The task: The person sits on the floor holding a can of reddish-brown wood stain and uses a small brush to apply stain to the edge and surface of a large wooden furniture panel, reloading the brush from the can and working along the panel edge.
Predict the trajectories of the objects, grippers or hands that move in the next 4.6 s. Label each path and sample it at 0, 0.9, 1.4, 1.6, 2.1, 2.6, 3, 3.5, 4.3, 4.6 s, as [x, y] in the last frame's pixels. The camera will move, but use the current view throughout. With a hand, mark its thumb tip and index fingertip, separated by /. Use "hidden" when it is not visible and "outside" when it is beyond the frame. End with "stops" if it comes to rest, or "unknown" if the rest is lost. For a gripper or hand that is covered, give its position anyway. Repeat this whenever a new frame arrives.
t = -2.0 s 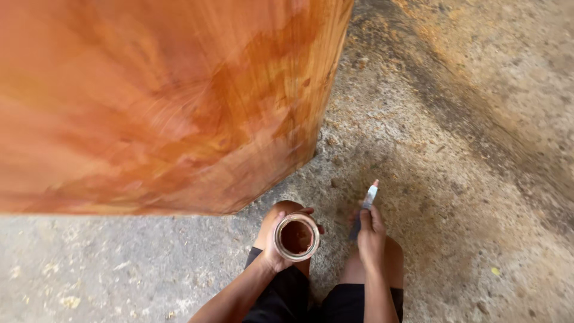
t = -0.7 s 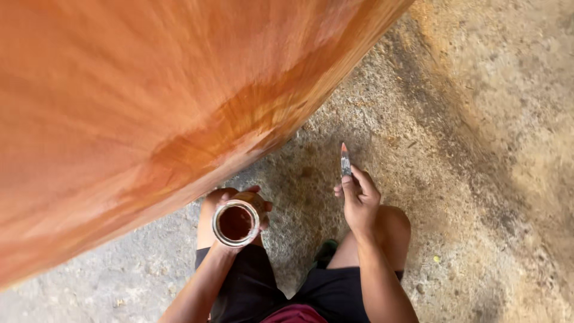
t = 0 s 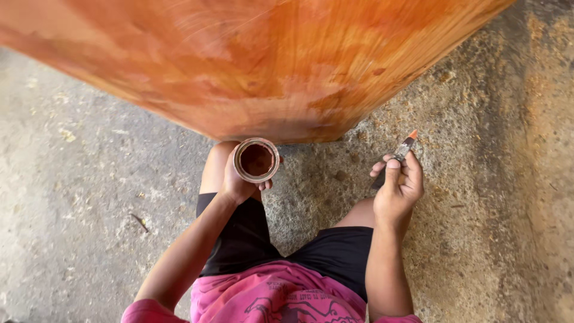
open can of reddish-brown wood stain: [257, 160] [210, 161] [200, 158] [199, 160] [196, 160] [199, 158] [205, 159] [248, 165] [256, 168] [255, 168]
small black-handled knife-like applicator: [396, 158] [405, 135] [419, 95] [412, 87] [411, 83] [422, 91] [422, 87] [302, 170] [246, 164] [247, 163]
left hand: [245, 143]/[272, 150] [198, 140]/[235, 130] [197, 141]/[226, 127] [197, 143]/[226, 128] [194, 143]/[223, 130] [197, 141]/[228, 128] [199, 139]/[233, 129] [217, 142]/[248, 132] [223, 147]/[251, 135] [223, 146]/[251, 135]
right hand: [394, 162]/[406, 148] [403, 145]/[409, 130] [413, 103]/[422, 91] [407, 100]/[416, 86] [398, 95]/[410, 81] [416, 104]/[429, 90] [423, 96]/[425, 82] [320, 179]/[307, 169] [265, 182]/[265, 175] [265, 180]/[264, 173]

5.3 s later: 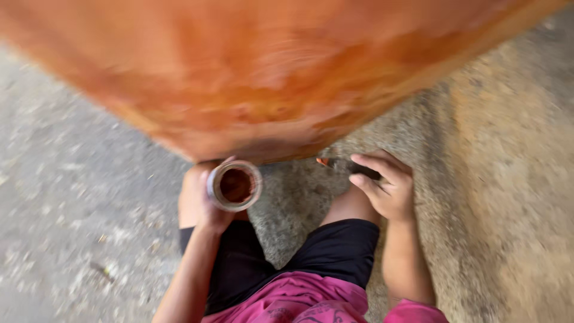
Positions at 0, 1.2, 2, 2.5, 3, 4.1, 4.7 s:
open can of reddish-brown wood stain: [235, 186] [217, 187] stops
small black-handled knife-like applicator: [348, 167] [398, 115] [399, 113] [397, 114] [397, 115] [399, 110] [391, 106]
right hand: [352, 174]/[359, 158] [390, 123]/[404, 112] [391, 124]/[405, 114] [389, 121]/[402, 111] [390, 123]/[404, 114] [387, 113]/[400, 105] [382, 114]/[395, 106]

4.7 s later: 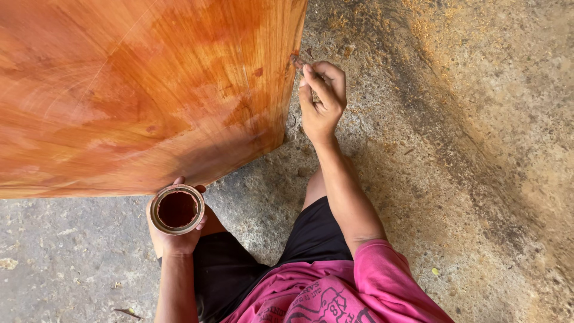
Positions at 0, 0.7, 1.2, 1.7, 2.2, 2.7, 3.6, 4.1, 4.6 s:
open can of reddish-brown wood stain: [178, 209] [178, 209] [177, 209] [176, 210] [174, 211] [174, 210] [198, 198] [204, 196] [205, 198]
small black-handled knife-like applicator: [305, 69] [307, 64] [316, 69] [314, 60] [306, 65] [308, 72] [261, 139] [201, 194] [198, 196]
left hand: [154, 196]/[183, 179] [155, 194]/[183, 178] [154, 194]/[183, 179] [153, 197]/[183, 180] [151, 197]/[181, 179] [152, 196]/[182, 178] [167, 192]/[189, 172] [163, 197]/[185, 173] [163, 199]/[185, 173]
right hand: [303, 80]/[304, 68] [304, 74]/[303, 63] [315, 81]/[319, 67] [312, 70]/[312, 58] [306, 81]/[306, 66] [306, 82]/[305, 68] [274, 140]/[263, 131] [227, 193]/[204, 188] [218, 198]/[216, 195]

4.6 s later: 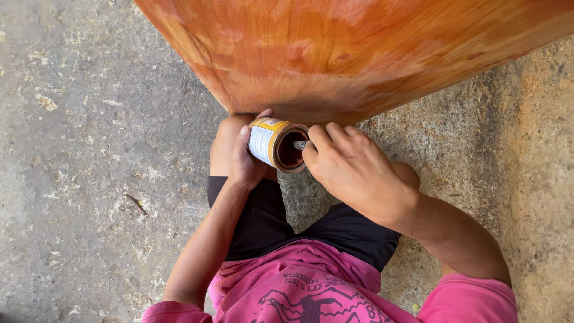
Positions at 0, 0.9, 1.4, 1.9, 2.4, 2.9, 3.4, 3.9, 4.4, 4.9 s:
open can of reddish-brown wood stain: [281, 144] [268, 140] [250, 140] stops
small black-handled knife-like applicator: [305, 145] [349, 143] [465, 98] [472, 84] [463, 79] [458, 78] [477, 80] [474, 79] [468, 69] [464, 74]
left hand: [246, 125]/[271, 110] [232, 124]/[263, 111] [234, 118]/[260, 111] [237, 117]/[261, 110] stops
right hand: [323, 157]/[324, 154] [360, 150]/[361, 133] [450, 109]/[466, 98] [451, 94]/[475, 84] [449, 89]/[471, 77] [443, 88]/[466, 78] [456, 85]/[480, 78] [457, 83]/[485, 75] [452, 78]/[478, 70] [451, 85]/[476, 75]

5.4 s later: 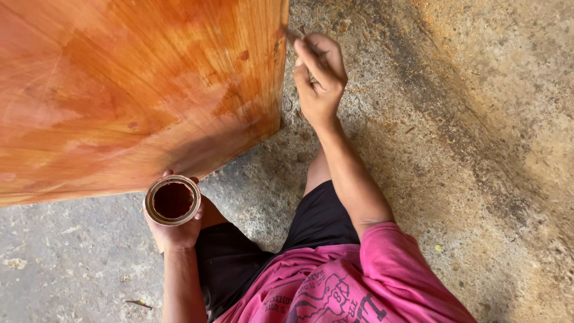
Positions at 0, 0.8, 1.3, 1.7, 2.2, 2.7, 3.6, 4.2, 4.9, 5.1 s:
open can of reddish-brown wood stain: [173, 200] [181, 196] [198, 191] [202, 189] [201, 191] [181, 198] [172, 199] stops
small black-handled knife-like applicator: [297, 42] [280, 98] [193, 187] [189, 187] [198, 186] [289, 120] [283, 67] [294, 62] [295, 58] [290, 61]
left hand: [148, 190]/[169, 172] [154, 185]/[174, 171] [154, 195]/[179, 166] [159, 196]/[180, 167] [156, 198]/[179, 168] [155, 190]/[173, 176] [148, 190]/[168, 171] stops
right hand: [300, 59]/[296, 47] [281, 105]/[275, 98] [218, 189]/[200, 184] [212, 194]/[210, 190] [218, 187]/[207, 186] [287, 127]/[287, 112] [280, 84]/[283, 71] [297, 74]/[297, 61] [294, 70]/[295, 59] [293, 70]/[292, 59]

